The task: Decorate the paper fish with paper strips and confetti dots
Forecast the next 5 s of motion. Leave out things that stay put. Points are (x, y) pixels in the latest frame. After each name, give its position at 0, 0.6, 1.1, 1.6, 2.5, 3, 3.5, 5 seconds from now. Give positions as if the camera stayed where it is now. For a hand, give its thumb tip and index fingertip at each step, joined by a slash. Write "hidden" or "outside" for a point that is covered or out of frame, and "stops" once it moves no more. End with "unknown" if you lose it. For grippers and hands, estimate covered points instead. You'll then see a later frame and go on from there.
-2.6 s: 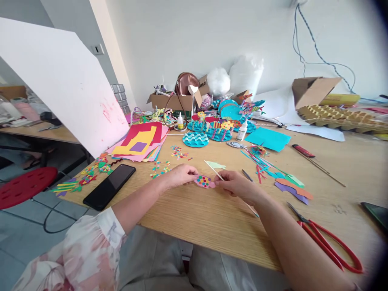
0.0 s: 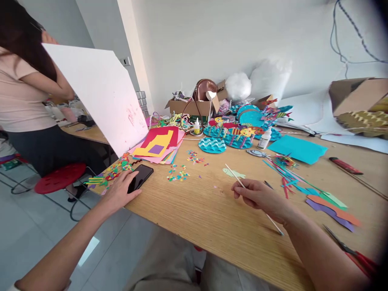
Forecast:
pale wooden stick: (254, 200) (256, 197) (268, 186) (298, 164) (264, 164) (260, 170) (259, 173) (272, 157)
left hand: (140, 187)/(138, 172) (151, 179)/(151, 165) (153, 176)/(155, 163) (163, 173)/(162, 159) (230, 172)/(230, 169) (233, 174)/(236, 168) (239, 186)/(246, 178) (229, 171)/(237, 175)
right hand: (232, 188)/(234, 194) (235, 188)/(236, 193) (250, 172)/(249, 180) (309, 156)/(282, 161) (260, 167)/(254, 161) (254, 170)/(250, 166) (253, 172)/(248, 168) (271, 156)/(266, 153)

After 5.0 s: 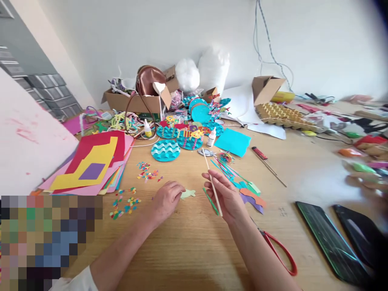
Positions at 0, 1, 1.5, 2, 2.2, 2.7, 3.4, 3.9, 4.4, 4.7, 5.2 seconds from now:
pale wooden stick: (212, 183) (234, 180) (215, 175) (213, 179) stops
white glue bottle: (212, 137) (212, 137) (212, 137) (212, 137) (212, 137) (212, 137) (190, 191) (192, 193) (207, 173) (195, 177) (190, 181)
left hand: (180, 192)/(187, 194) (176, 197)/(183, 198) (175, 198)/(184, 194) (174, 195)/(183, 193) (167, 189)/(175, 186) (167, 191)/(178, 187) (187, 191)/(194, 185) (184, 186)/(190, 185) (167, 197)/(176, 196) (166, 203)/(179, 197) (167, 204)/(178, 197)
right hand: (212, 179)/(209, 173) (233, 182)/(231, 177) (219, 178)/(214, 174) (219, 169)/(216, 168) (218, 150)/(220, 145) (208, 141)/(211, 140) (188, 199)/(186, 198) (189, 204)/(190, 191) (202, 174)/(204, 172) (188, 180)/(191, 180) (182, 184)/(187, 184)

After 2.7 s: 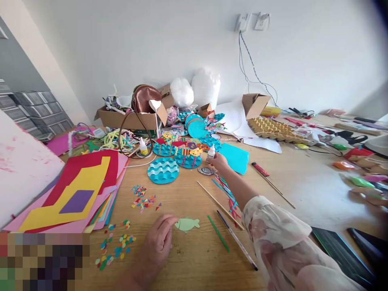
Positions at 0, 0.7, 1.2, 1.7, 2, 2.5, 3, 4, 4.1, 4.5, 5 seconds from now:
white glue bottle: (211, 154) (198, 235) (200, 237) (215, 208) (201, 210) (194, 214) stops
left hand: (168, 226)/(181, 221) (196, 236)/(202, 223) (191, 229)/(196, 223) (167, 233)/(178, 231) (167, 240)/(181, 231) (168, 241)/(180, 231) (168, 240)/(180, 231) (169, 239)/(181, 232) stops
right hand: (208, 159)/(210, 158) (197, 246)/(193, 241) (197, 249)/(197, 232) (211, 209)/(211, 204) (193, 214)/(196, 212) (186, 219)/(191, 217) stops

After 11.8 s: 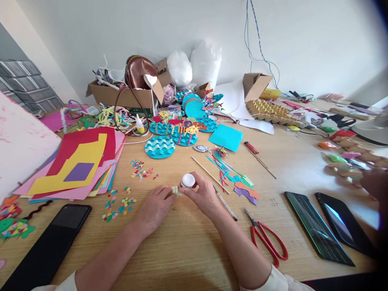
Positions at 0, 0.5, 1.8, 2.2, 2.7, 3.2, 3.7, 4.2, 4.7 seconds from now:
white glue bottle: (187, 182) (189, 182) (195, 177) (186, 179) (188, 182) (196, 178) (190, 179) (200, 177) (210, 170)
right hand: (180, 187)/(185, 186) (181, 187)/(186, 186) (184, 182)/(189, 181) (178, 184)/(183, 183) (180, 186)/(184, 185) (187, 182)/(191, 181) (181, 183)/(186, 182) (191, 179)/(195, 178) (216, 163)/(214, 165)

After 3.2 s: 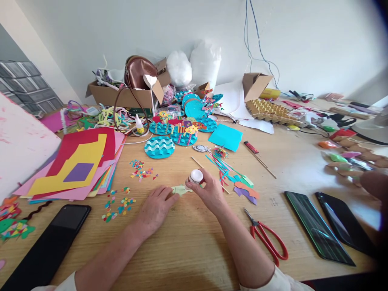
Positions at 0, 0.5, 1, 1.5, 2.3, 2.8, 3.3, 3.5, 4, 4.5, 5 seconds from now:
pale wooden stick: (210, 175) (210, 175) (210, 175) (210, 175) (210, 175) (210, 175) (210, 175) (210, 175) (210, 175) (211, 174) (208, 197)
white glue bottle: (195, 178) (189, 179) (199, 176) (209, 170) (214, 164) (223, 162) (213, 129) (208, 128) (206, 132) stops
left hand: (170, 201)/(178, 197) (170, 201)/(178, 197) (169, 201)/(177, 197) (165, 200)/(179, 196) (166, 192)/(175, 191) (168, 191)/(175, 189) (168, 189)/(175, 190) (169, 192)/(174, 190) (169, 192)/(175, 189) (165, 199)/(175, 188) (175, 185)/(181, 181)
right hand: (186, 182)/(191, 181) (180, 183)/(185, 182) (190, 179)/(194, 177) (216, 163)/(213, 165) (218, 167)/(212, 167) (222, 169)/(216, 163) (206, 142)/(210, 134) (203, 139)/(206, 133) (205, 140)/(208, 136) (203, 169)/(205, 167) (202, 179)/(206, 183)

